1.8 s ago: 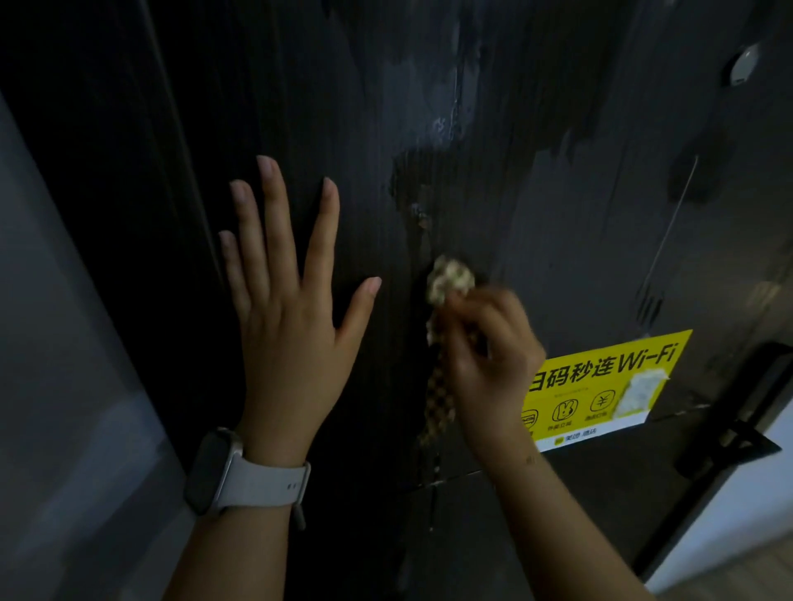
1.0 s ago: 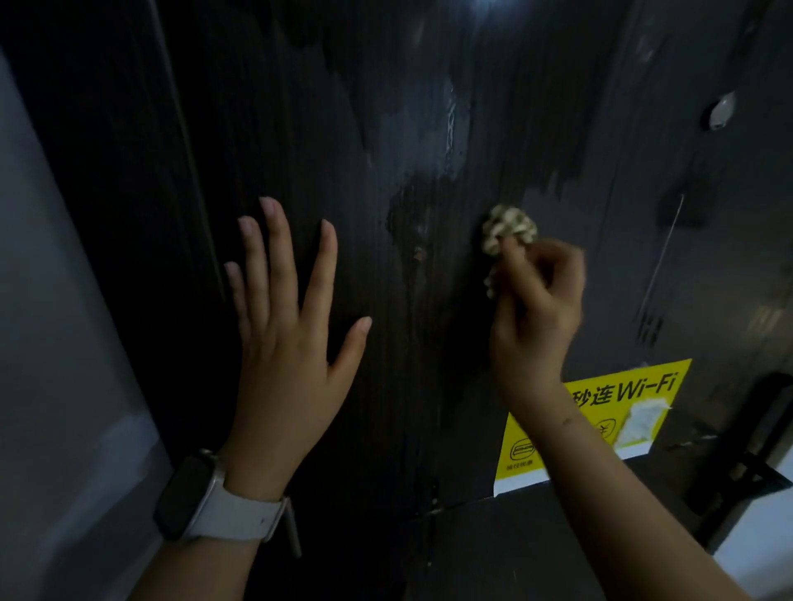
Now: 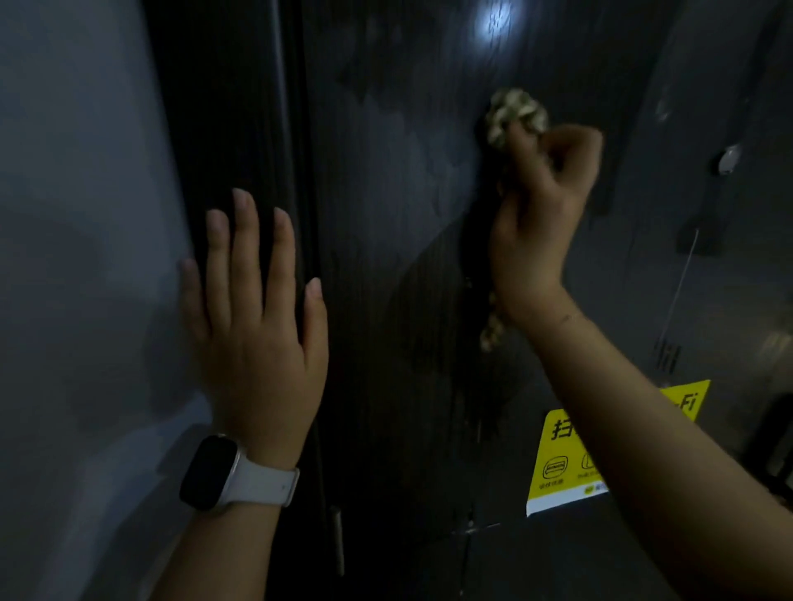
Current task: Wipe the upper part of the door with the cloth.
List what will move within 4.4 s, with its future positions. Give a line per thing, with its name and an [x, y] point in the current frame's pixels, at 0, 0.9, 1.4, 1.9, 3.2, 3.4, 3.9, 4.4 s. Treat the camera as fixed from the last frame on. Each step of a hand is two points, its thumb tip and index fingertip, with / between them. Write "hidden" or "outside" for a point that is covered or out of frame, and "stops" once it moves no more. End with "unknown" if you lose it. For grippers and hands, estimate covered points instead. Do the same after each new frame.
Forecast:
green and cream checkered cloth: [512, 120] [350, 154] [321, 143] [321, 202] [407, 363] [403, 508] [465, 514] [463, 495]
left hand: [306, 278]/[268, 213] [301, 302]/[257, 214] [301, 301]/[259, 213] [302, 303]/[261, 213] [353, 461]/[292, 407] [368, 465]/[304, 411] [401, 457]/[301, 406] [398, 451]/[295, 409]
right hand: [525, 167]/[506, 125] [368, 171]/[343, 147] [346, 161]/[317, 132] [335, 233]/[315, 189] [433, 374]/[420, 355] [419, 512]/[411, 491] [479, 505]/[477, 497] [480, 466]/[485, 481]

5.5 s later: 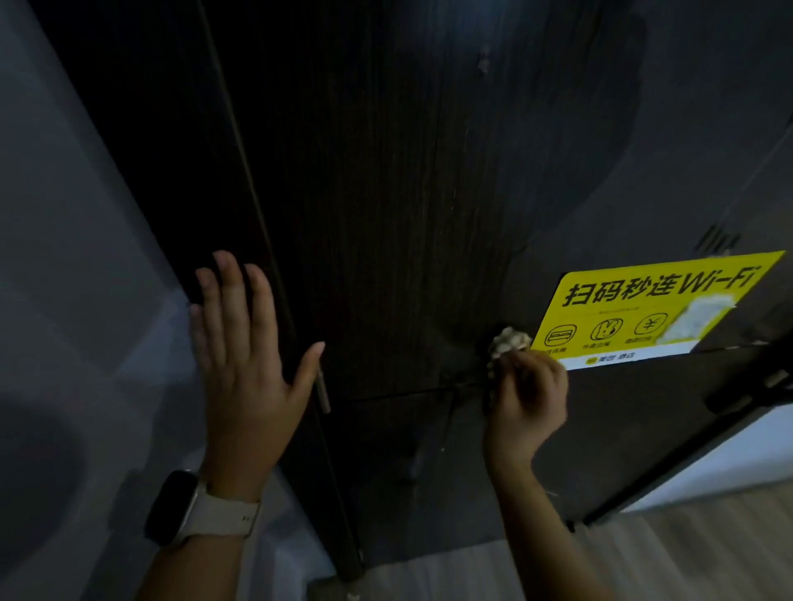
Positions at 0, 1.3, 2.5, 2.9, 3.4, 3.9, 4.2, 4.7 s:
green and cream checkered cloth: [507, 348] [461, 400] [383, 404] [514, 312] [566, 264] [523, 288] [653, 288] [689, 240]
left hand: [323, 334]/[242, 257] [310, 343]/[238, 271] [311, 345]/[238, 281] [471, 306]/[468, 209] [477, 296]/[462, 208] [477, 291]/[467, 206] [479, 279]/[467, 207] [634, 268]/[616, 176]
right hand: [504, 362]/[506, 358] [469, 405]/[467, 398] [395, 400]/[386, 389] [530, 300]/[530, 300] [590, 242]/[596, 223] [542, 269]/[540, 255] [683, 257]/[687, 250] [696, 261]/[697, 237]

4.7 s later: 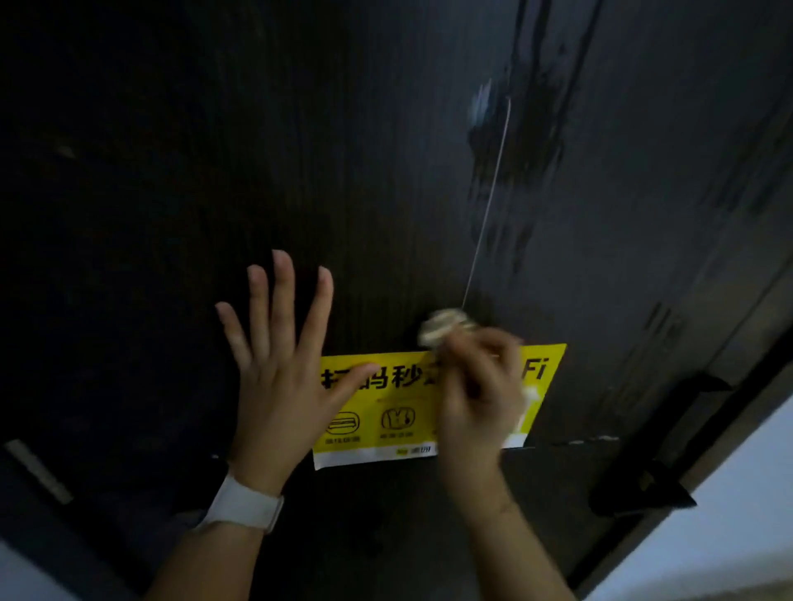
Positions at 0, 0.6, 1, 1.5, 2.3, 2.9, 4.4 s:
green and cream checkered cloth: [444, 330] [396, 333] [447, 296] [450, 324] [464, 296] [486, 208] [400, 261]
left hand: [376, 356]/[316, 262] [369, 359]/[316, 263] [375, 358]/[319, 263] [373, 358]/[319, 265] [370, 357]/[319, 266] [371, 357]/[320, 265] [289, 151]/[261, 5]
right hand: [457, 351]/[446, 327] [388, 349]/[400, 314] [457, 310]/[455, 302] [473, 316]/[459, 301] [471, 283]/[469, 289] [496, 205]/[496, 208] [422, 258]/[402, 254]

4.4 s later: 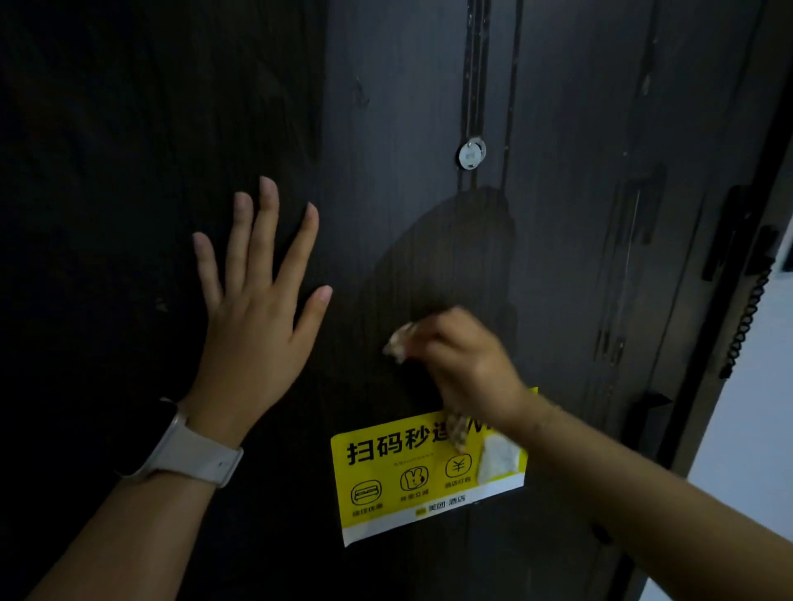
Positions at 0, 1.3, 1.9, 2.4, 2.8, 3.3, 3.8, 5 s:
green and cream checkered cloth: [404, 344] [399, 298] [373, 243] [452, 246] [516, 228] [489, 129] [438, 123] [425, 15]
left hand: [325, 284]/[305, 204] [257, 288]/[217, 205] [258, 290]/[218, 204] [319, 286]/[312, 191] [415, 179]/[395, 72] [419, 185]/[395, 77] [421, 186]/[379, 61] [401, 170]/[379, 72]
right hand: [421, 340]/[404, 339] [399, 239]/[392, 246] [356, 143]/[357, 155] [462, 176]/[459, 185] [528, 152]/[526, 169] [496, 119]/[496, 124] [446, 122]/[444, 126] [432, 18]/[432, 27]

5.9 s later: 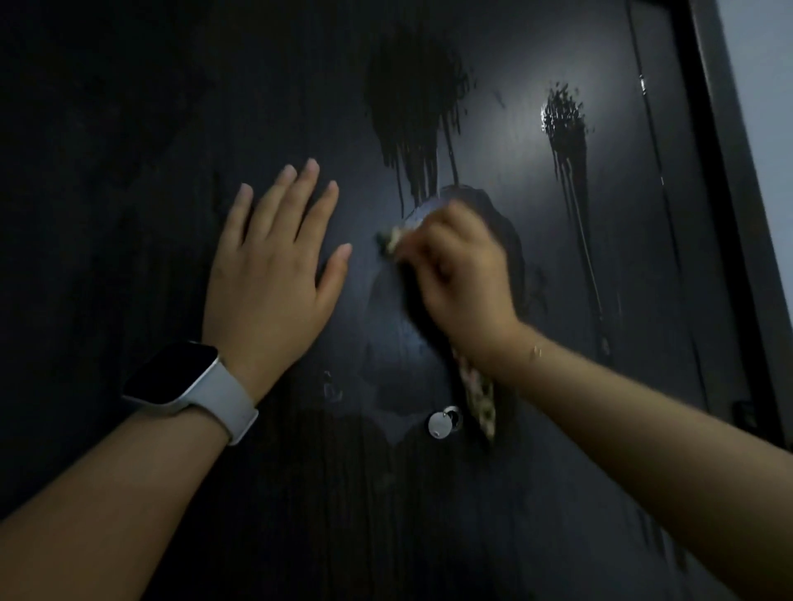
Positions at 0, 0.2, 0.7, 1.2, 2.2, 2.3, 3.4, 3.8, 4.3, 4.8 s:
green and cream checkered cloth: [401, 245] [417, 291] [424, 254] [417, 233] [381, 234] [426, 196] [308, 91] [475, 56] [267, 23] [470, 32]
left hand: [341, 241]/[320, 179] [339, 241]/[318, 179] [339, 242]/[318, 181] [340, 240]/[319, 178] [308, 225]/[284, 171] [307, 223]/[282, 168] [263, 112]/[236, 46] [264, 107]/[237, 34] [266, 105]/[240, 39] [264, 99]/[225, 11]
right hand: [411, 243]/[414, 253] [432, 286]/[429, 290] [440, 245]/[440, 253] [429, 232]/[431, 237] [326, 126]/[339, 140] [393, 89]/[403, 100] outside outside outside outside

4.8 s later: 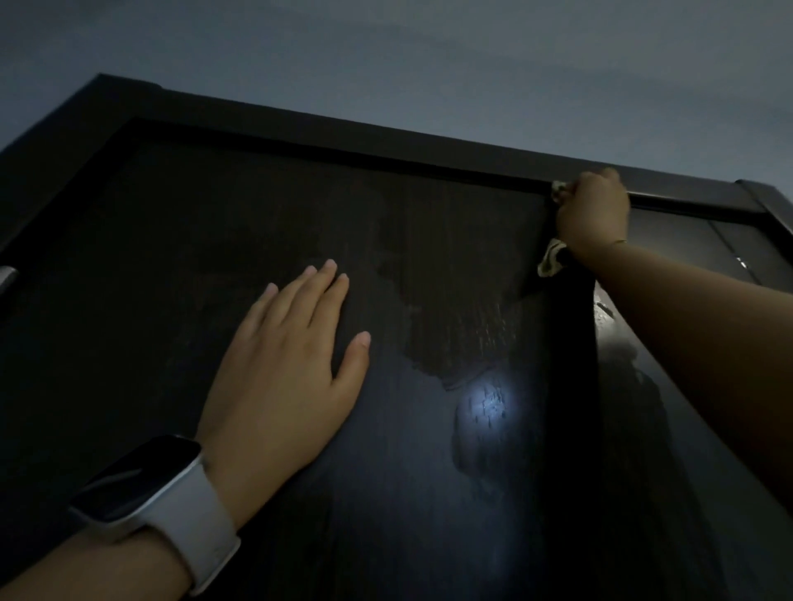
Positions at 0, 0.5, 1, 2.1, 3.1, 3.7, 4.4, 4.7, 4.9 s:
green and cream checkered cloth: [554, 248] [454, 302] [440, 303] [403, 433] outside hidden hidden hidden hidden
left hand: [369, 321]/[344, 248] [355, 319]/[331, 253] [290, 352]/[284, 297] [289, 467]/[298, 392] outside/[217, 568] unknown
right hand: [574, 199]/[579, 193] [389, 212]/[380, 206] [371, 214]/[367, 209] [409, 429]/[416, 429] outside unknown

